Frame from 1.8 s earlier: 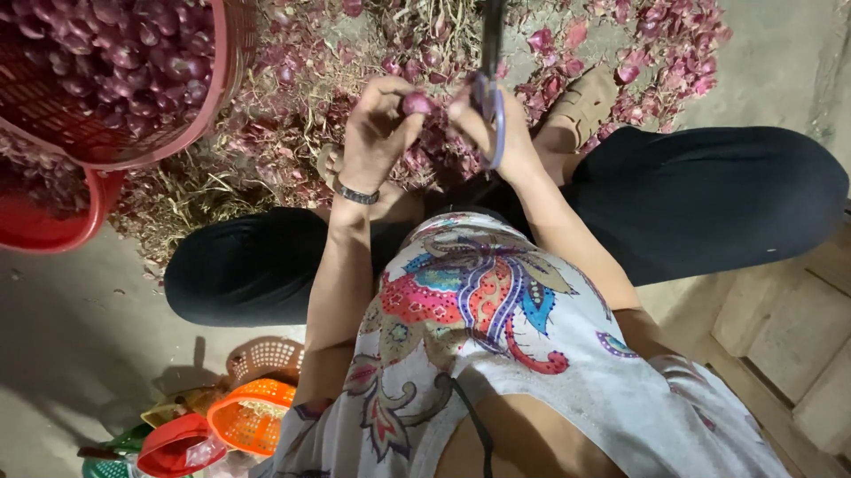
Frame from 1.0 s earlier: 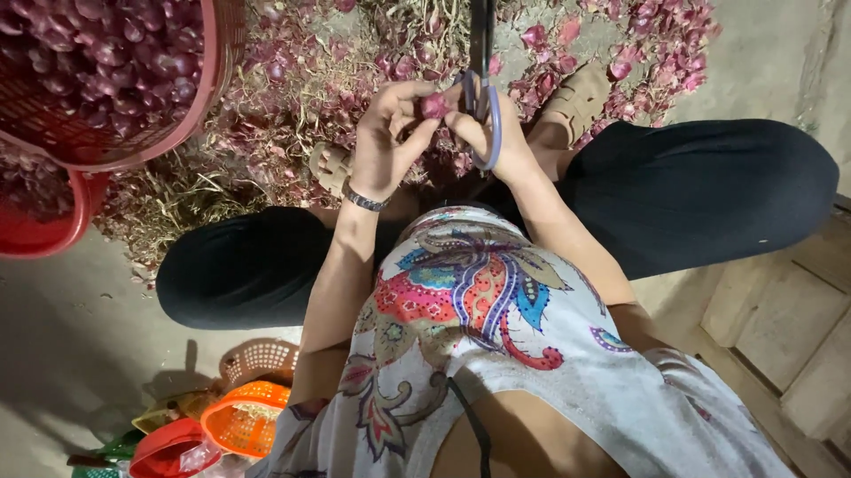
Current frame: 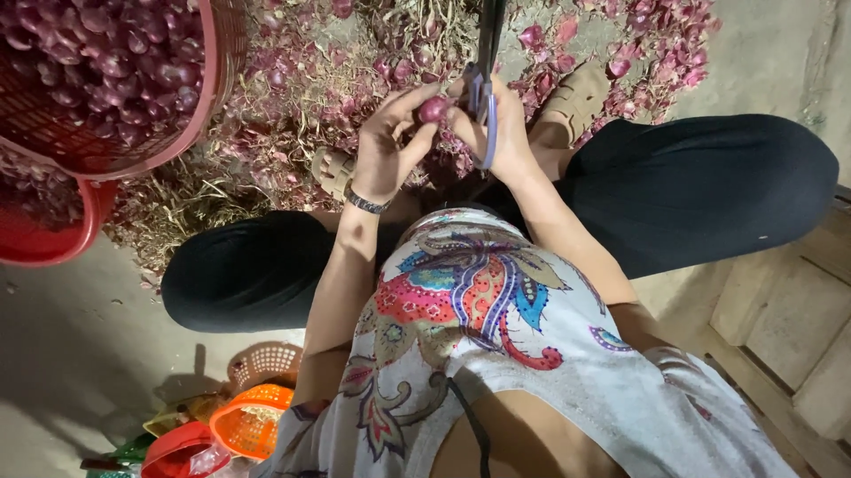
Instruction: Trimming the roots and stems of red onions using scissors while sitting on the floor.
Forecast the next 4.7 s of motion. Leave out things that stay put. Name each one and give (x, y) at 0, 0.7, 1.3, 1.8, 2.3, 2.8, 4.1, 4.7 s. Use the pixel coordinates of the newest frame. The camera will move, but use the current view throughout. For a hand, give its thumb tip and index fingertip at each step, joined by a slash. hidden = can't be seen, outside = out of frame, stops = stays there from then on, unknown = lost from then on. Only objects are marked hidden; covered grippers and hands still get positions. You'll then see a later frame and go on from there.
scissors with purple handles: (484, 77) (467, 73) (440, 100) (415, 92) (407, 87) (411, 95) (688, 67) (524, 32)
red onion: (432, 110) (308, 62) hidden hidden hidden hidden hidden hidden
red onion: hidden hidden hidden (361, 49) (330, 31) (348, 60) hidden hidden
left hand: (440, 130)/(435, 88) (271, 82)/(312, 81) (362, 45)/(361, 10) (372, 59)/(371, 44) (333, 66)/(308, 16) (346, 82)/(334, 39) outside outside
right hand: (447, 118)/(455, 92) (448, 116)/(449, 102) (434, 119)/(460, 129) (408, 111)/(441, 121) (405, 131)/(439, 91) (407, 135)/(443, 130) (661, 133)/(695, 63) (515, 58)/(528, 66)

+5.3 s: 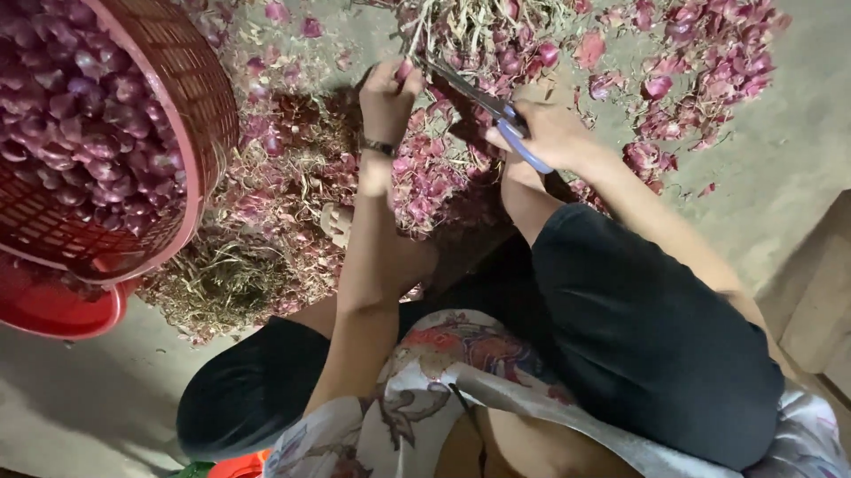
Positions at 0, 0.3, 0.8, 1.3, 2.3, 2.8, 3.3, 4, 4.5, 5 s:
scissors with purple handles: (492, 106) (477, 103) (476, 113) (473, 81) (507, 80) (532, 72) (522, 72) (540, 75) (528, 75) (533, 82)
red onion: (403, 72) (404, 80) (393, 90) (451, 106) (462, 100) (468, 108) (478, 105) (483, 101) (481, 102) (475, 108)
left hand: (414, 71)/(415, 69) (418, 84)/(413, 77) (409, 91)/(393, 73) (447, 133)/(443, 92) (456, 123)/(447, 76) (462, 117)/(471, 78) (475, 126)/(483, 86) (475, 121)/(478, 82) (476, 117)/(482, 91) (475, 126)/(475, 83)
right hand: (489, 135)/(521, 136) (475, 132)/(509, 130) (476, 141)/(510, 139) (446, 119)/(468, 124) (463, 118)/(478, 104) (489, 100)/(495, 108) (481, 112)/(487, 103) (496, 92)/(490, 103) (491, 97)/(504, 95) (491, 106)/(502, 101)

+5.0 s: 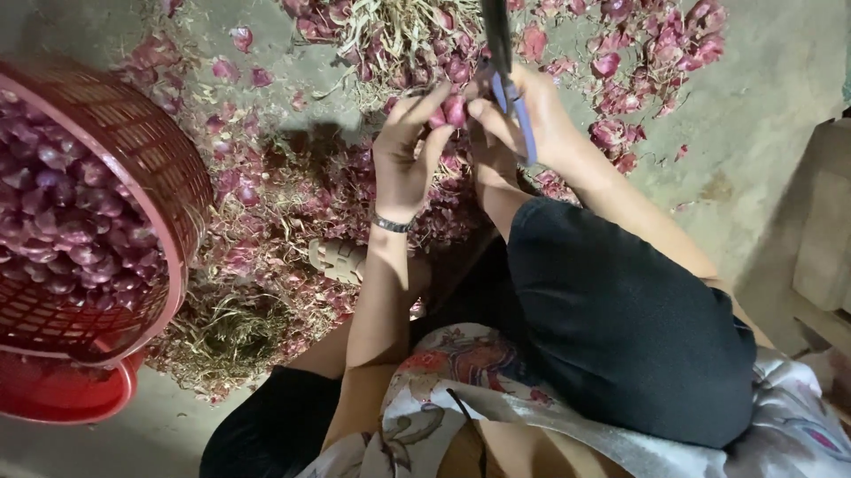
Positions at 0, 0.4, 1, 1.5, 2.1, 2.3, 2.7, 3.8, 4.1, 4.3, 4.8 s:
scissors with purple handles: (504, 74) (501, 77) (482, 91) (473, 109) (467, 111) (475, 93) (482, 43) (453, 95) (444, 110) (445, 103) (488, 56)
red onion: (452, 112) (457, 121) (448, 116) (375, 94) (386, 99) (240, 137) hidden hidden hidden hidden hidden
red onion: hidden hidden hidden hidden hidden hidden hidden (339, 73) (348, 83) (353, 86) (430, 100)
left hand: (456, 128)/(447, 86) (451, 135)/(443, 94) (462, 136)/(445, 85) (366, 106)/(377, 82) (359, 98)/(389, 93) (227, 134)/(226, 125) (313, 6)/(311, 12) (347, 69)/(340, 57) (337, 93)/(339, 81) (345, 99)/(347, 79) (428, 117)/(422, 79)
right hand: (468, 106)/(478, 99) (472, 108)/(476, 107) (476, 110)/(479, 107) (476, 146)/(505, 94) (479, 148)/(516, 119) (486, 136)/(518, 116) (494, 63)/(512, 58) (456, 119)/(481, 130) (448, 130)/(476, 143) (444, 125)/(471, 135) (444, 84)/(457, 76)

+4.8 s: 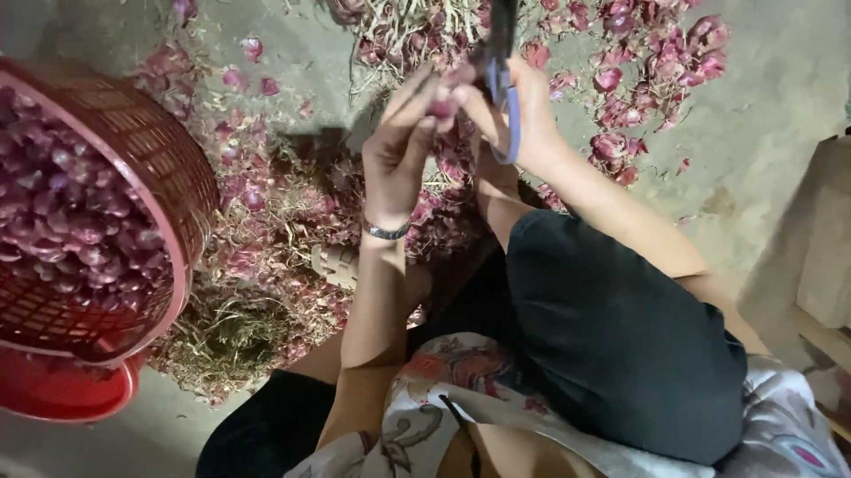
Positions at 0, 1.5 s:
red onion: (441, 108) (455, 119)
right hand: (456, 92)/(468, 85) (476, 106)/(478, 105)

